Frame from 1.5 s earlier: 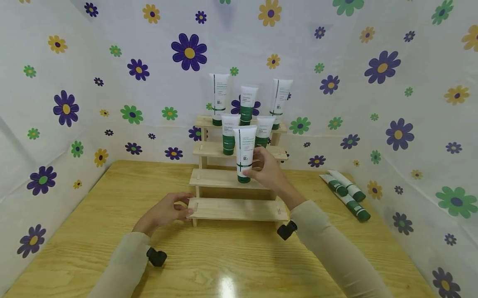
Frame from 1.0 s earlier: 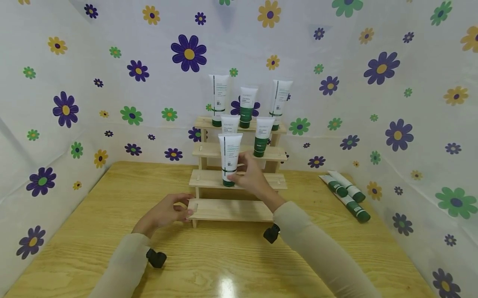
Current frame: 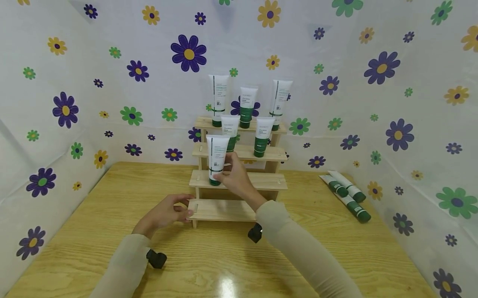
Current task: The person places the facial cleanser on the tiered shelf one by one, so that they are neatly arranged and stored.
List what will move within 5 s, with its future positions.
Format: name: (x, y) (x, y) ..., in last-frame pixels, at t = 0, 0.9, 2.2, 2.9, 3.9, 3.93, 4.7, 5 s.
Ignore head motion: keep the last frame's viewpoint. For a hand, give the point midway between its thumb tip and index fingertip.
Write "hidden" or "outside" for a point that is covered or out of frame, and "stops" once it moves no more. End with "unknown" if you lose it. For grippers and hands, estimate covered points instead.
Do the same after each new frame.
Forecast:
short white and green tube: (334, 185) (334, 185) (334, 185) (330, 183) (332, 177) (332, 176) (314, 165) (308, 165)
right hand: (219, 165) (238, 166) (322, 178) (334, 186) (341, 178) (340, 177) (324, 172) (320, 172)

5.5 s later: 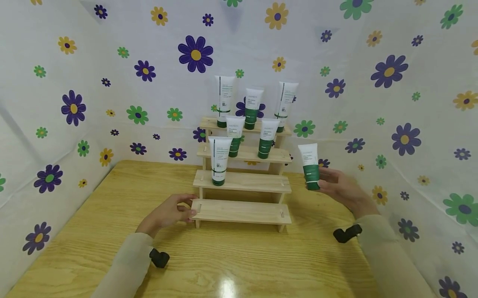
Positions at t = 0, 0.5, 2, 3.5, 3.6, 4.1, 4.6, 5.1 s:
short white and green tube: (310, 166) (297, 166) (250, 165) stops
right hand: (314, 176) (298, 175) (252, 171) (250, 171) (252, 172) (275, 176) (307, 174) (340, 181)

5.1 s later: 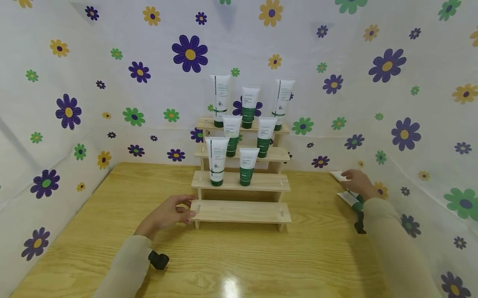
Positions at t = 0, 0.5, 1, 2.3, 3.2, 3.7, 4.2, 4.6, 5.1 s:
tall white tube with green cap: (345, 181) (349, 182) (345, 185) (333, 180) (318, 169) (310, 163) (295, 158) (281, 162) (279, 163)
right hand: (340, 178) (349, 183) (353, 187) (331, 180) (317, 166) (308, 160) (293, 155) (281, 158) (281, 159)

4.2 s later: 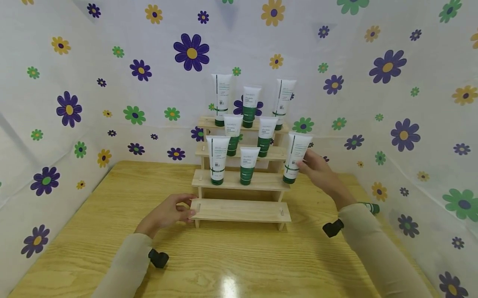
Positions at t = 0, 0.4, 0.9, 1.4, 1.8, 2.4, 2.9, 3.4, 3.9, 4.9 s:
tall white tube with green cap: (295, 157) (281, 161) stops
short white and green tube: (366, 207) (366, 207) (366, 207) (366, 207) (366, 207) (366, 207) (354, 206) (357, 205) (353, 207) (322, 190)
right hand: (294, 155) (282, 158) (281, 158) (282, 159) (288, 160) (321, 181) (355, 202) (359, 206) (351, 207) (322, 188)

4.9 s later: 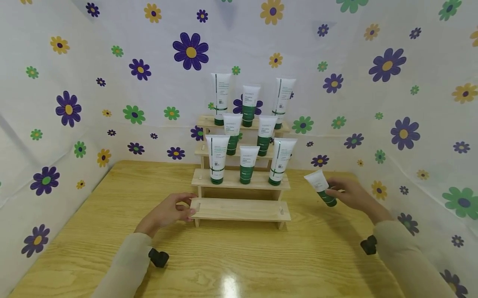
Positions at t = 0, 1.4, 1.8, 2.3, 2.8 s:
short white and green tube: (321, 188) (282, 188) (267, 193) (253, 195) (247, 197)
right hand: (322, 187) (284, 185) (268, 190) (255, 192) (250, 194)

